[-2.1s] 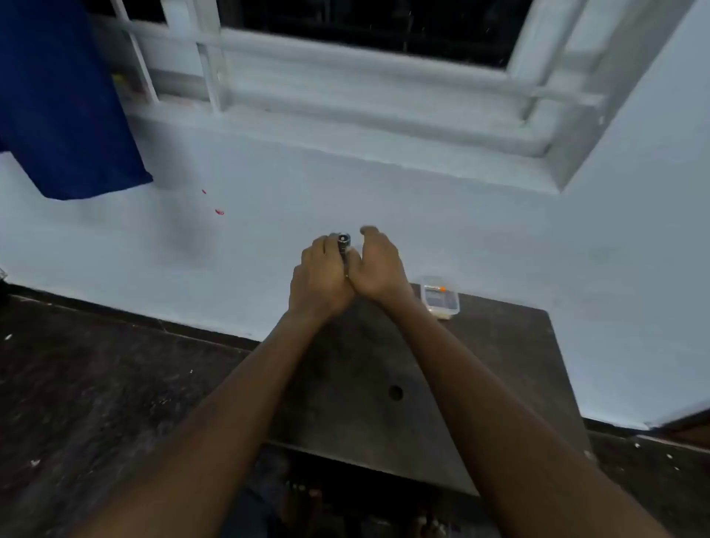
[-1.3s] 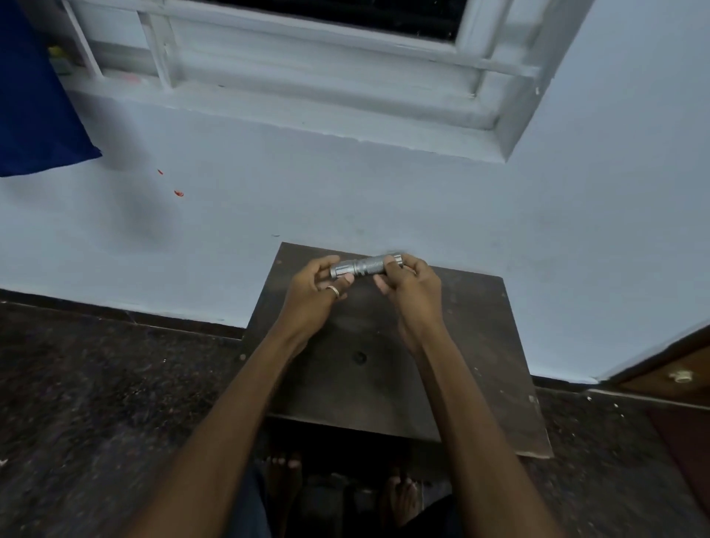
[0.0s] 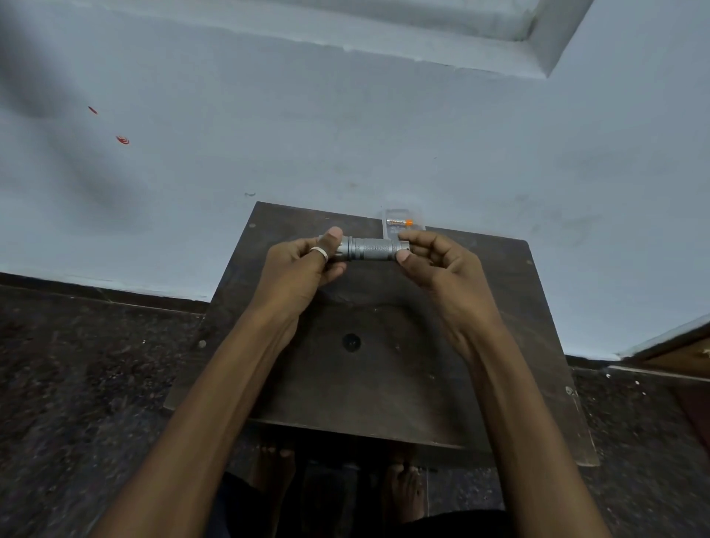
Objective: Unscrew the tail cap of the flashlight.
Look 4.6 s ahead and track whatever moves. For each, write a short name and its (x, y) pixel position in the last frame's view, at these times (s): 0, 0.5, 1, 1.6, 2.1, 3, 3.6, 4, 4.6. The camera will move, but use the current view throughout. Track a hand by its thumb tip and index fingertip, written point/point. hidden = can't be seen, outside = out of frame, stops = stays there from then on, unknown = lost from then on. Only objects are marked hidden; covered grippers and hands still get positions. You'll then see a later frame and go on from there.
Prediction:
right hand: (399, 257)/(399, 238) (407, 248)/(400, 253) (409, 245)/(400, 266) (406, 245)/(398, 265) (404, 244)/(397, 248) (397, 250)/(390, 262) (396, 252)/(391, 262) (401, 242)/(392, 260) (396, 248)/(395, 252)

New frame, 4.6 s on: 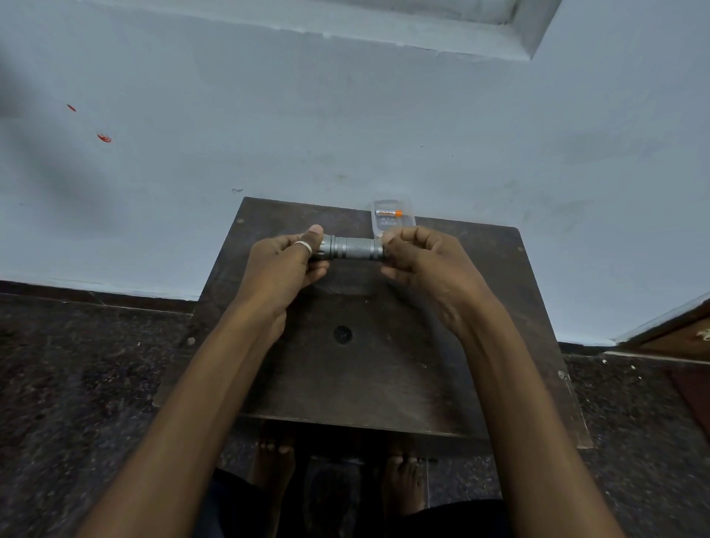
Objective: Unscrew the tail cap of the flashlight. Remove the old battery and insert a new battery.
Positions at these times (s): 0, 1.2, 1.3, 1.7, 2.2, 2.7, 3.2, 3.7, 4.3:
silver flashlight body: (346, 247) (344, 246) (344, 246) (345, 245) (345, 244) (354, 228) (354, 220) (350, 233) (320, 240)
silver flashlight tail cap: (385, 250) (393, 253) (399, 255) (422, 269) (427, 282) stops
left hand: (316, 225)/(326, 240) (313, 225)/(321, 240) (312, 225)/(320, 240) (313, 225)/(321, 239) (314, 223)/(322, 236) (324, 206)/(321, 197) (329, 204)/(325, 177) (344, 252)/(332, 227) (332, 258)/(311, 248)
right hand: (384, 237)/(383, 242) (390, 260)/(389, 243) (397, 267)/(398, 246) (415, 284)/(412, 265) (411, 258)/(424, 251) (395, 227)/(377, 234) (395, 232)/(387, 229) (387, 216)/(383, 216) (421, 205)/(414, 209)

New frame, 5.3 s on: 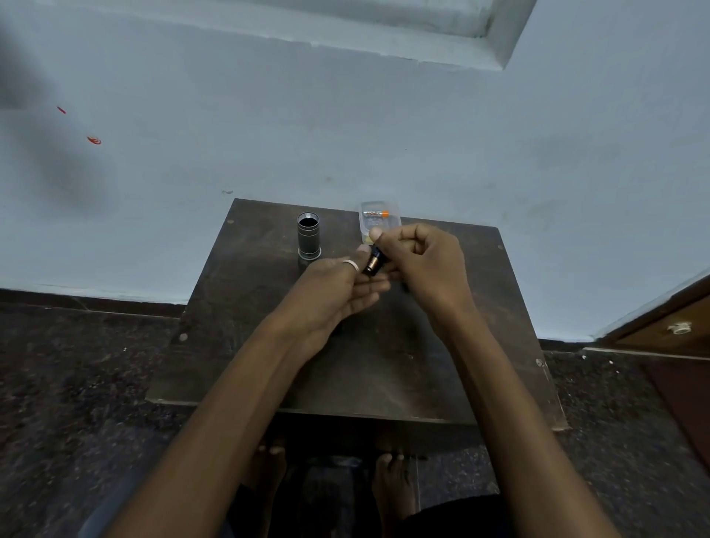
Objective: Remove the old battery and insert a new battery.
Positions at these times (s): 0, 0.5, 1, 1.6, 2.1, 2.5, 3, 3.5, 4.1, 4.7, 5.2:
black battery holder: (375, 261) (371, 240) (371, 244) (371, 246) (371, 249) (366, 248) stops
black and copper battery: (374, 262) (374, 242) (374, 247) (374, 246) (376, 249) (397, 239) (423, 226) (435, 266) hidden hidden hidden
left hand: (364, 245)/(386, 264) (368, 239)/(378, 246) (364, 242)/(377, 255) (364, 247)/(378, 261) (363, 246)/(377, 265) (359, 244)/(377, 257) (362, 243)/(373, 259) (361, 242)/(376, 259) (355, 241)/(378, 254) (358, 238)/(380, 248) (360, 239)/(384, 249)
right hand: (375, 229)/(382, 246) (367, 257)/(384, 227) (361, 266)/(382, 231) (367, 261)/(376, 237) (373, 265)/(384, 240) (368, 260)/(365, 239) (440, 210)/(423, 230) (437, 268)/(439, 268) (381, 249)/(388, 230) (367, 255)/(381, 222) (371, 256)/(379, 229)

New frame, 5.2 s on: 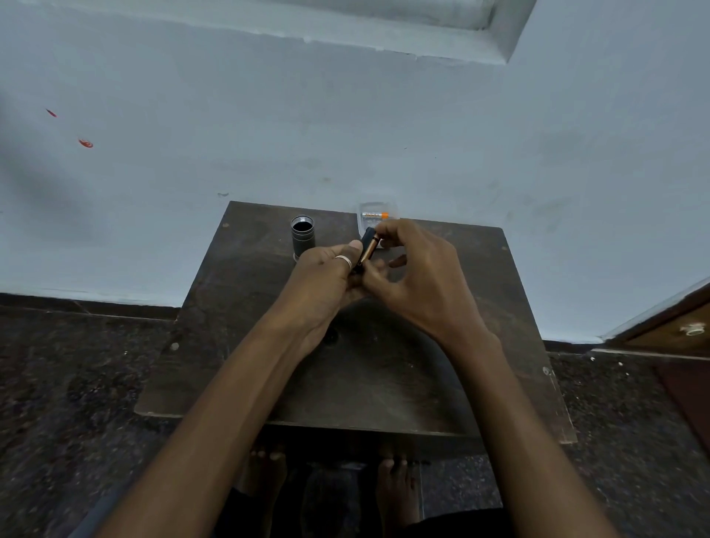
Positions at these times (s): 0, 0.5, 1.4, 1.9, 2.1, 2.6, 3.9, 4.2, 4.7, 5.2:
copper-gold battery: (371, 249) (369, 253) (402, 230) (446, 260) (439, 271) (432, 278) stops
right hand: (368, 261)/(377, 232) (358, 272)/(378, 237) (406, 227)/(418, 213) (447, 263)/(450, 259) (446, 271)/(450, 267) (427, 234)/(425, 244) (375, 254)/(379, 218) (374, 260)/(376, 219) (371, 266)/(377, 219) (378, 256)/(367, 242)

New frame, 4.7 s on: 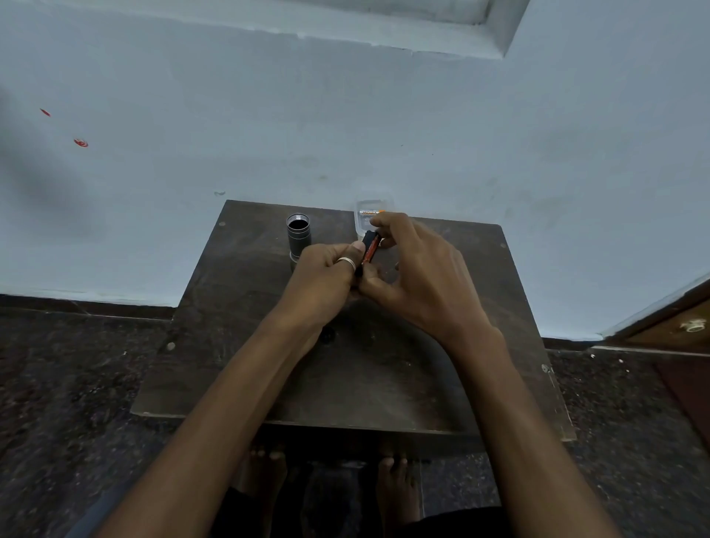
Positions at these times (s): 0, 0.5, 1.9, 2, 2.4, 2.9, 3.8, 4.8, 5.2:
red battery: (372, 250) (365, 251) (452, 257) (450, 263) (437, 276) stops
dark gold battery: hidden hidden hidden hidden hidden hidden hidden (374, 236) (361, 251)
left hand: (360, 242)/(382, 263) (356, 241)/(384, 253) (359, 243)/(376, 255) (358, 244)/(374, 256) (356, 247)/(372, 259) (351, 252)/(363, 258) (351, 249)/(369, 257) (353, 250)/(371, 256) (352, 248)/(376, 252)
right hand: (367, 264)/(373, 216) (374, 253)/(363, 239) (449, 257)/(452, 257) (446, 262)/(450, 261) (443, 259)/(443, 264) (396, 219)/(387, 214) (378, 220)/(369, 232) (388, 228)/(387, 220) (368, 247)/(367, 244)

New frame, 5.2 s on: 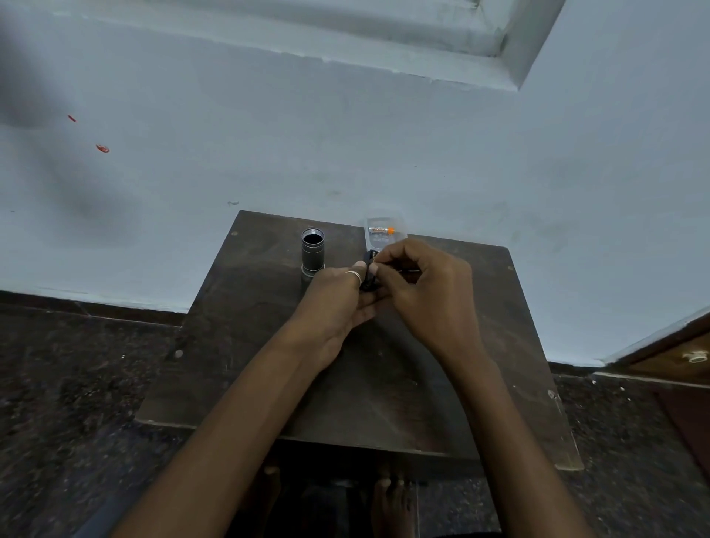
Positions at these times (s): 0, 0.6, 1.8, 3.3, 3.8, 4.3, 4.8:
yellow battery: (391, 259) (391, 259) (391, 259) (378, 231) (394, 251) (368, 259) (376, 259)
left hand: (364, 265)/(387, 270) (380, 264)/(389, 275) (360, 271)/(372, 273) (361, 269)/(374, 268) (368, 271)/(385, 273) (361, 265)/(379, 263) (376, 259)/(387, 264)
right hand: (381, 264)/(379, 262) (373, 278)/(386, 232) (395, 225)/(383, 223) (396, 231)/(388, 228) (398, 247)/(403, 242) (370, 274)/(368, 265) (372, 278)/(384, 230)

